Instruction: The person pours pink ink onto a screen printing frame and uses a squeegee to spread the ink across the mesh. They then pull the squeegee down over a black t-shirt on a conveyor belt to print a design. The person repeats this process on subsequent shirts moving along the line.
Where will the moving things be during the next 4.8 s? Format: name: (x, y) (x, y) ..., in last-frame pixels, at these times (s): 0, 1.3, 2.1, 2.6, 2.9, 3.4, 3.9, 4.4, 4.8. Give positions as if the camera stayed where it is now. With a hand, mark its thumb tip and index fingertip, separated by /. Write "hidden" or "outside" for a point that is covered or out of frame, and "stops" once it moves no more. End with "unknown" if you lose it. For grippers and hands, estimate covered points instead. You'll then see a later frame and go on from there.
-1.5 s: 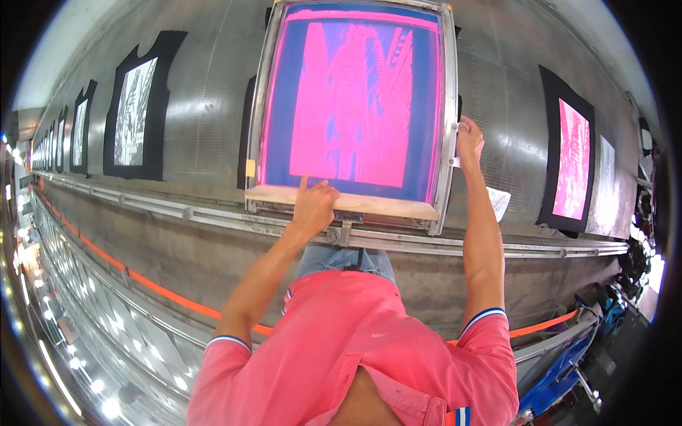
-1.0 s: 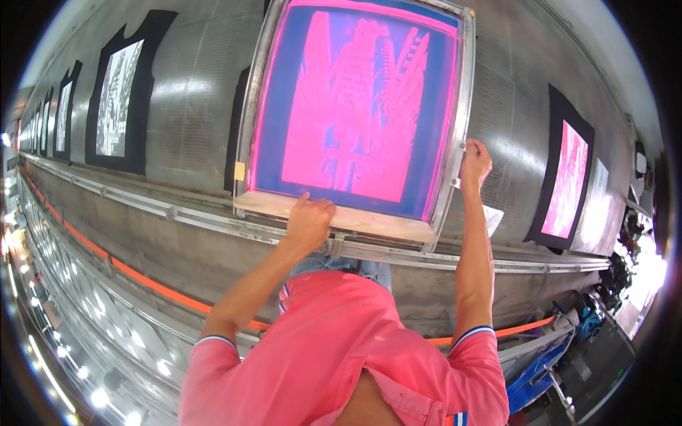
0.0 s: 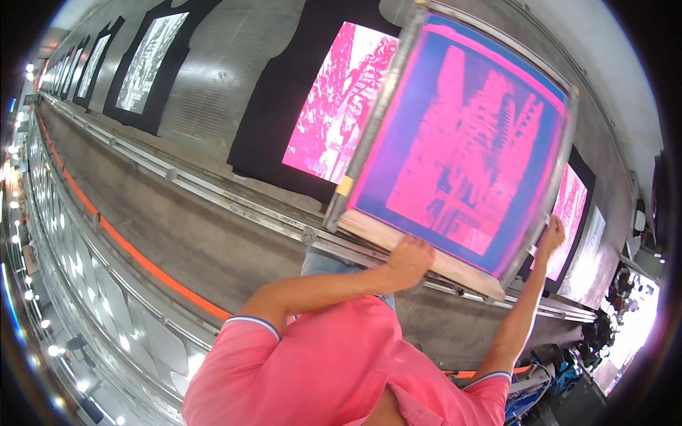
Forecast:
metal screen printing frame: (467, 152) (359, 111) stops
wooden squeegee: (426, 258) (342, 157) (389, 37) (356, 118) (331, 195) (328, 201) (327, 208) stops
left hand: (419, 260)/(423, 249) (325, 160)/(338, 152) (329, 24)/(336, 23) (290, 101)/(306, 90) (263, 177)/(278, 162) (290, 197)/(287, 181) (312, 210)/(319, 201) (308, 211)/(319, 198) (308, 207)/(323, 196)
right hand: (549, 211)/(548, 209) (461, 153)/(465, 152) (445, 63)/(441, 55) (421, 148)/(417, 134) (395, 218)/(393, 206) (397, 198)/(412, 176) (457, 160)/(454, 162) (458, 158)/(456, 159) (461, 156)/(459, 157)

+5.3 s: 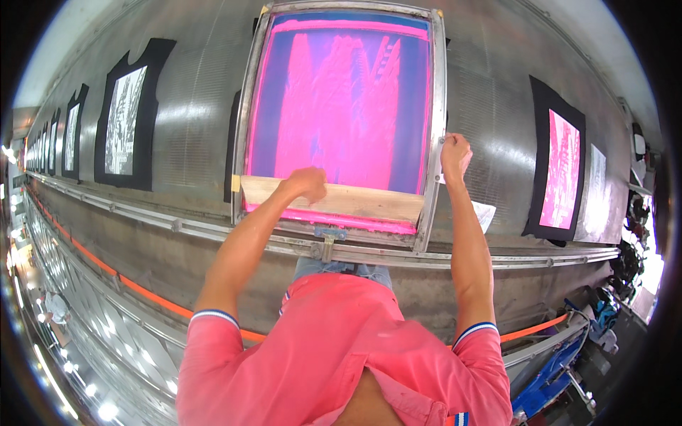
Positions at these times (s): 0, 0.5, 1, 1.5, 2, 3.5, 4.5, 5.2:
metal screen printing frame: (341, 117) (343, 117) (349, 117) (342, 116) (331, 117) (137, 119) (135, 123) (134, 124)
wooden squeegee: (332, 199) (342, 68) (353, 36) (332, 172) (311, 231) (131, 189) (128, 187) (139, 73)
left hand: (310, 198)/(314, 195) (317, 72)/(321, 67) (339, 41)/(347, 35) (318, 176)/(328, 159) (305, 235)/(312, 219) (121, 191)/(124, 184) (118, 188)/(122, 181) (123, 83)/(125, 79)
right hand: (450, 136)/(448, 135) (451, 145)/(451, 145) (454, 151)/(455, 153) (452, 131)/(455, 134) (461, 128)/(463, 129) (173, 118)/(179, 119) (171, 119)/(177, 119) (160, 65)/(164, 64)

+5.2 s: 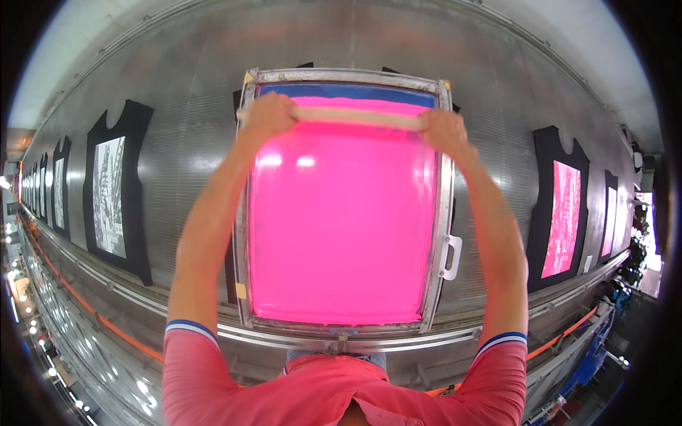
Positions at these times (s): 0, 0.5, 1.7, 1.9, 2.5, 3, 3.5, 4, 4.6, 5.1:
wooden squeegee: (352, 117) (345, 126) (343, 294) (348, 186) (344, 146) (339, 287) (338, 312) (337, 297) (340, 207) (353, 86)
left hand: (292, 121)/(292, 115) (271, 128)/(280, 119) (268, 289)/(277, 278) (270, 187)/(277, 180) (268, 150)/(281, 135) (270, 287)/(279, 271) (279, 311)/(282, 299) (322, 295)/(325, 289) (307, 208)/(313, 204) (339, 85)/(341, 83)
right hand: (424, 126)/(422, 126) (423, 134)/(415, 127) (420, 293)/(410, 282) (432, 189)/(421, 180) (429, 158)/(415, 142) (414, 292)/(404, 273) (397, 319)/(398, 297) (451, 220)/(462, 208) (458, 231)/(453, 229) (462, 240)/(457, 238)

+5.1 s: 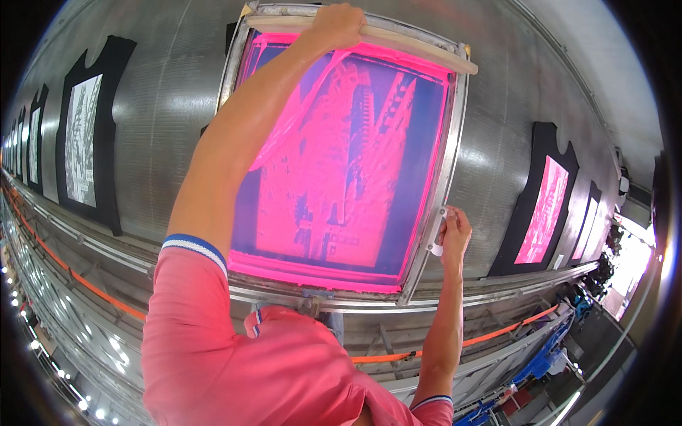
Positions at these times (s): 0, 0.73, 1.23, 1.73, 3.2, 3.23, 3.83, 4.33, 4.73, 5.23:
metal screen printing frame: (336, 160) (328, 161) (268, 190) (140, 140) (92, 142) stops
wooden squeegee: (364, 34) (309, 262) (276, 279) (150, 236) (86, 215) (87, 215) (84, 187) (81, 96) (84, 82) (77, 174)
left hand: (349, 30)/(352, 29) (296, 265)/(303, 252) (269, 281)/(272, 272) (141, 239)/(143, 233) (76, 217)/(79, 213) (76, 217)/(79, 213) (73, 192)/(76, 183) (71, 105)/(73, 99) (68, 93)/(73, 85) (62, 174)/(65, 163)
right hand: (451, 210)/(444, 207) (450, 188)/(446, 190) (469, 194)/(469, 190) (286, 133)/(290, 126) (121, 150)/(128, 147) (121, 150)/(129, 147) (108, 150)/(117, 146) (99, 92)/(103, 88) (106, 71)/(108, 65) (98, 182)/(95, 173)

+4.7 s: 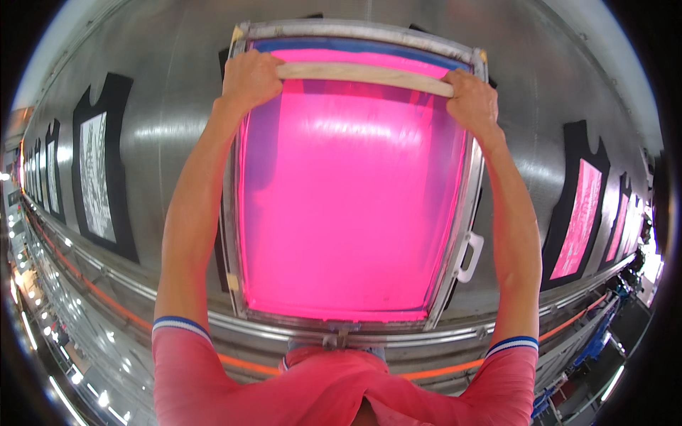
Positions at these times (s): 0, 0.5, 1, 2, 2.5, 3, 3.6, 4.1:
wooden squeegee: (362, 75) (345, 241) (335, 318) (366, 82) (346, 248) (337, 302) (341, 279) (335, 239)
left hand: (272, 76)/(281, 63) (259, 234)/(272, 213) (266, 308)/(275, 297) (273, 82)/(286, 68) (261, 240)/(276, 221) (268, 299)/(275, 284) (321, 284)/(323, 274) (304, 248)/(311, 224)
right hand: (458, 94)/(449, 82) (432, 254)/(427, 242) (403, 324)/(399, 313) (464, 105)/(449, 88) (432, 261)/(424, 241) (406, 314)/(403, 301) (476, 231)/(488, 217) (477, 228)/(474, 222)

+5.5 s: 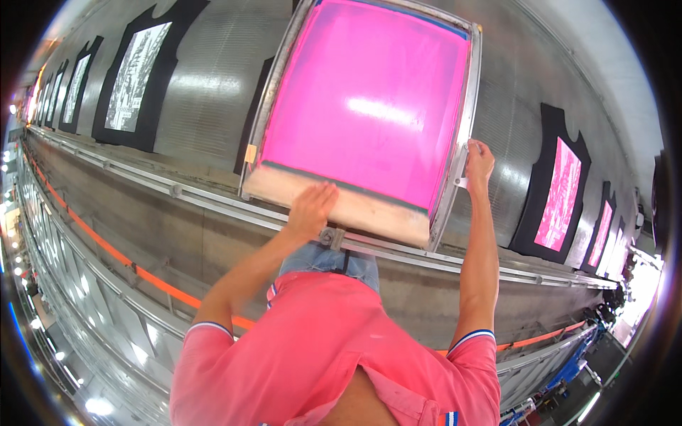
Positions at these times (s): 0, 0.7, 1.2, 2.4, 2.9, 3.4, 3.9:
metal screen printing frame: (368, 115) (270, 76) (170, 67) (149, 78) stops
wooden squeegee: (337, 207) (237, 183) (143, 152) (122, 146) (132, 83) (161, 19) (134, 79)
left hand: (324, 206)/(336, 188) (232, 186)/(237, 170) (129, 153)/(135, 144) (113, 144)/(115, 140) (128, 86)/(134, 79) (136, 30)/(143, 25) (115, 83)/(121, 74)
right hand: (471, 144)/(471, 145) (423, 93)/(429, 94) (215, 74)/(225, 69) (185, 78)/(191, 77) (152, 82)/(160, 77) (190, 13)/(192, 10) (160, 81)/(159, 72)

